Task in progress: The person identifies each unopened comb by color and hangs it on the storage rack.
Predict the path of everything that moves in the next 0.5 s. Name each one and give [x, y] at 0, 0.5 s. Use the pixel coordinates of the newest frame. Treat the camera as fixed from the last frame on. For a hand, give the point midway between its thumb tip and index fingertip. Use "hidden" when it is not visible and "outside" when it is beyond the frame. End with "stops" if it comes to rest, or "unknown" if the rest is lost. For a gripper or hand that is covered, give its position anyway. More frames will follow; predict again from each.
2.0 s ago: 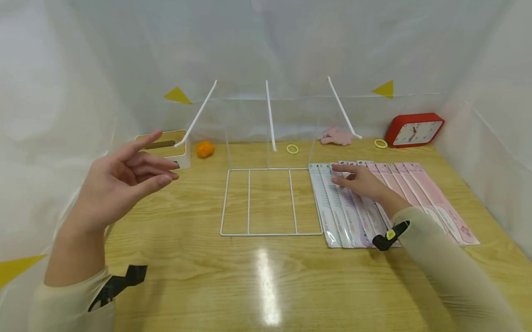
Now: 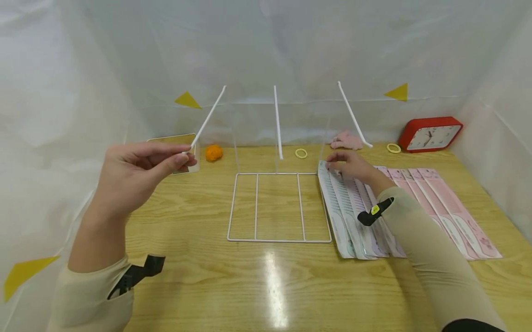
right hand: [329, 163] [339, 148]

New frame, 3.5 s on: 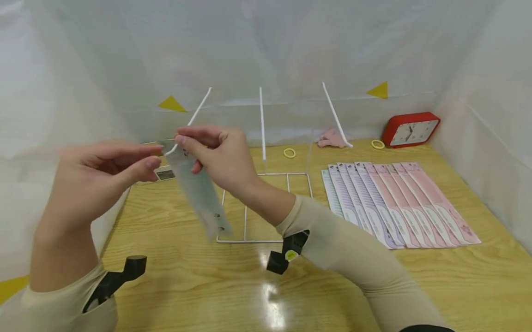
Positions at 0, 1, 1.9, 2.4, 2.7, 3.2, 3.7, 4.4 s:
packaged green comb: [202, 195] [210, 145] [214, 135] stops
packaged green comb: [333, 199] [333, 199] [333, 199] [333, 199] [333, 199] [339, 207] [342, 209] [324, 201]
left hand: [156, 161] [173, 164] [176, 163] stops
right hand: [178, 136] [204, 93] [206, 187] [293, 203] [316, 183] [324, 172] [322, 171] [328, 153]

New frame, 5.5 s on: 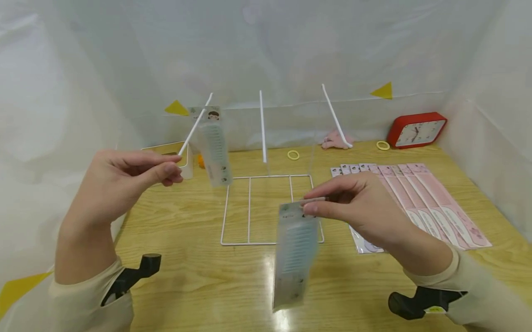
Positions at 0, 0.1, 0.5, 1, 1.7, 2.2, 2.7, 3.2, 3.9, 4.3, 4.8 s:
packaged green comb: [295, 255] [284, 256] [230, 238] [203, 212] [194, 209] [195, 209] [202, 185] [213, 155] stops
left hand: [178, 168] [177, 168] [174, 167] [151, 152] [134, 152] [138, 155] [177, 165] [182, 170] stops
right hand: [308, 205] [291, 210] [222, 205] [185, 169] [171, 158] [175, 160] [188, 138] [204, 113] [206, 125] [209, 178] [267, 232]

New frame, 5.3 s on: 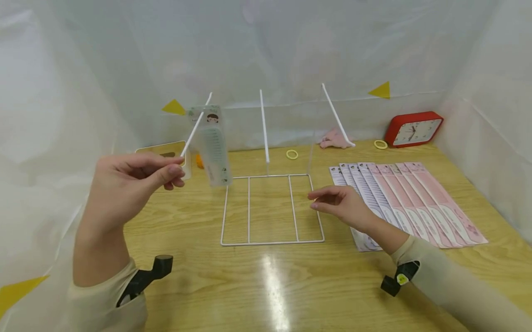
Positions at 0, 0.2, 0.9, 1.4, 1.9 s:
packaged purple comb: [358, 232] [358, 232] [358, 232] [355, 203] [364, 206]
left hand: [183, 170] [181, 170] [182, 169] [178, 160] [205, 204]
right hand: [313, 202] [321, 193] [335, 169] [335, 168] [338, 159]

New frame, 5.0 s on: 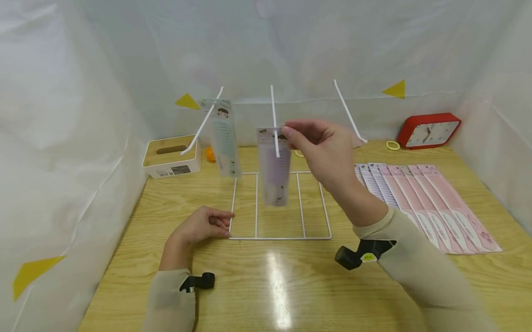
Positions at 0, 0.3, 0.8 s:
packaged purple comb: [275, 167] [268, 151] [271, 132]
right hand: [287, 129] [283, 107] [280, 85]

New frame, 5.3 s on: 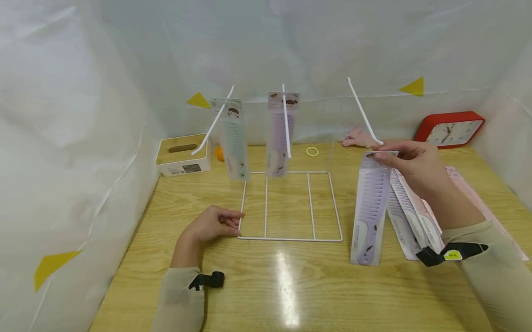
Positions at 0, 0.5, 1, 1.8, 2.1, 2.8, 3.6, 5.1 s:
packaged purple comb: [372, 207] [346, 216] [304, 203] [285, 197] [290, 186] [281, 147] [281, 138] [281, 138]
right hand: [378, 154] [375, 182] [317, 183] [294, 153] [293, 141] [289, 103] [288, 101] [365, 183]

